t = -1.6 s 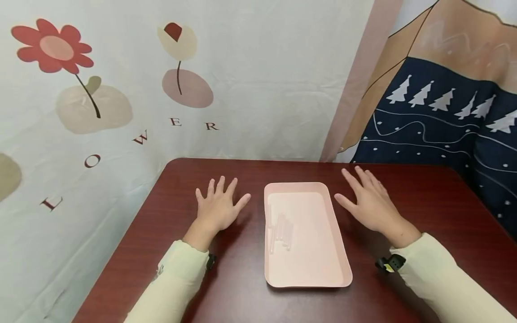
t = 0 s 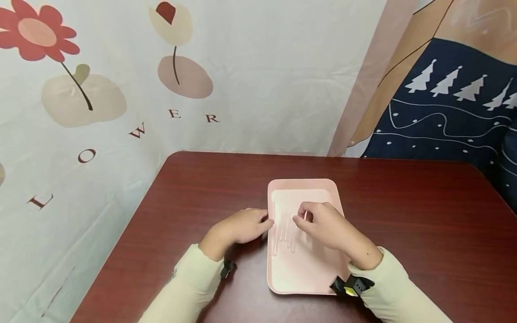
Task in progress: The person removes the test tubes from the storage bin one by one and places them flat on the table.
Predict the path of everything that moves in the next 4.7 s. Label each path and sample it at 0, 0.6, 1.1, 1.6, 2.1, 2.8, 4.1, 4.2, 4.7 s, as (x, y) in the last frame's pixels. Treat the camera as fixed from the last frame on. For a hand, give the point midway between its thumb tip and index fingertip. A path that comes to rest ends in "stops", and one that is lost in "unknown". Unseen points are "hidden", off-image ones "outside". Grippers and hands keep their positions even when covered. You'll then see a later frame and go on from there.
right hand: (291, 222) (292, 223) (291, 229) (291, 235) (292, 236) (292, 238) (297, 240) stops

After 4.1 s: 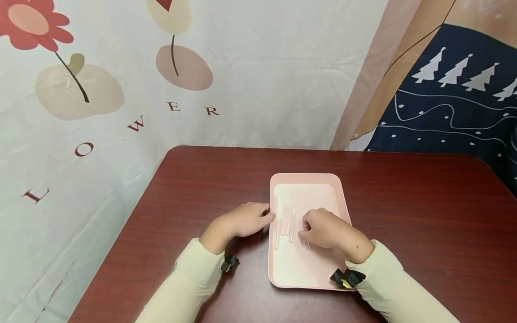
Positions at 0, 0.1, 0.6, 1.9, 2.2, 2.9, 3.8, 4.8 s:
clear test tube: (304, 233) (304, 233) (302, 228) (323, 194) (331, 192) (345, 188) (354, 193) (354, 200)
right hand: (300, 235) (300, 235) (302, 232) (319, 204) (325, 201) (341, 194) (350, 197) (351, 203)

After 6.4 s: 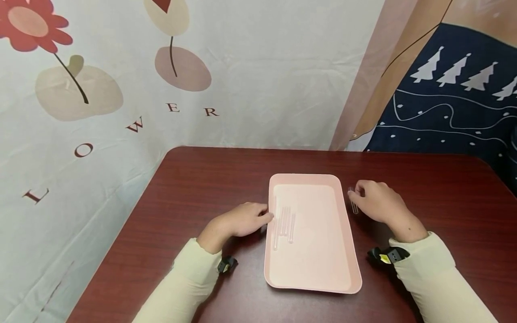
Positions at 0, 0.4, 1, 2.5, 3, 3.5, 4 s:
right hand: (348, 198) (343, 197) (337, 196) (291, 208) (286, 214) (284, 220) (287, 228)

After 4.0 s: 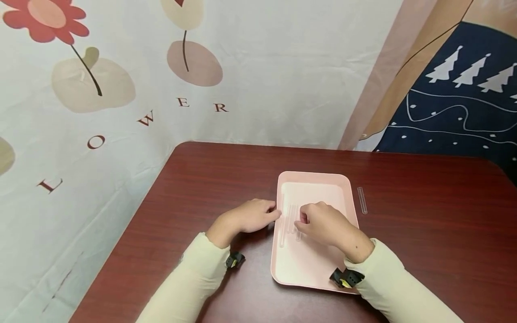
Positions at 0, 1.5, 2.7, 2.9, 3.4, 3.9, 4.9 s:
clear test tube: (299, 225) (300, 223) (301, 209) (308, 202) (326, 197) (340, 194) (358, 193)
right hand: (296, 226) (298, 230) (304, 218) (309, 213) (324, 208) (335, 205) (354, 200)

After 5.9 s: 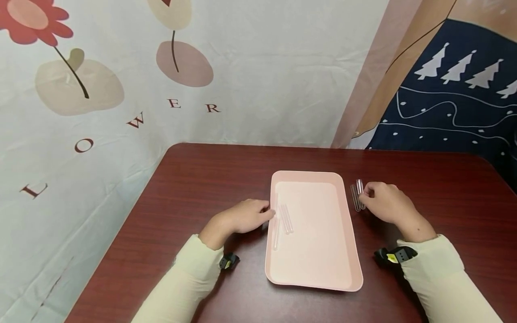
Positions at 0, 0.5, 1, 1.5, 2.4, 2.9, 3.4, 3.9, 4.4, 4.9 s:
right hand: (358, 199) (358, 202) (357, 202) (357, 202) (352, 194) (347, 193) (340, 196) (327, 197) (304, 204) (286, 207)

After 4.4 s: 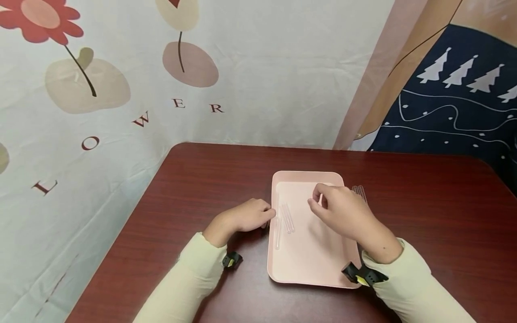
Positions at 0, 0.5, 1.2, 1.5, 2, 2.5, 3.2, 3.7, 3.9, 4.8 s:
clear test tube: (290, 218) (290, 218) (290, 218) (290, 218) (289, 218) (289, 217) (290, 218) (291, 217) (290, 215) (291, 208)
right hand: (307, 204) (289, 207) (282, 212) (284, 215) (286, 218) (287, 220) (289, 222) (290, 221) (290, 220) (292, 216)

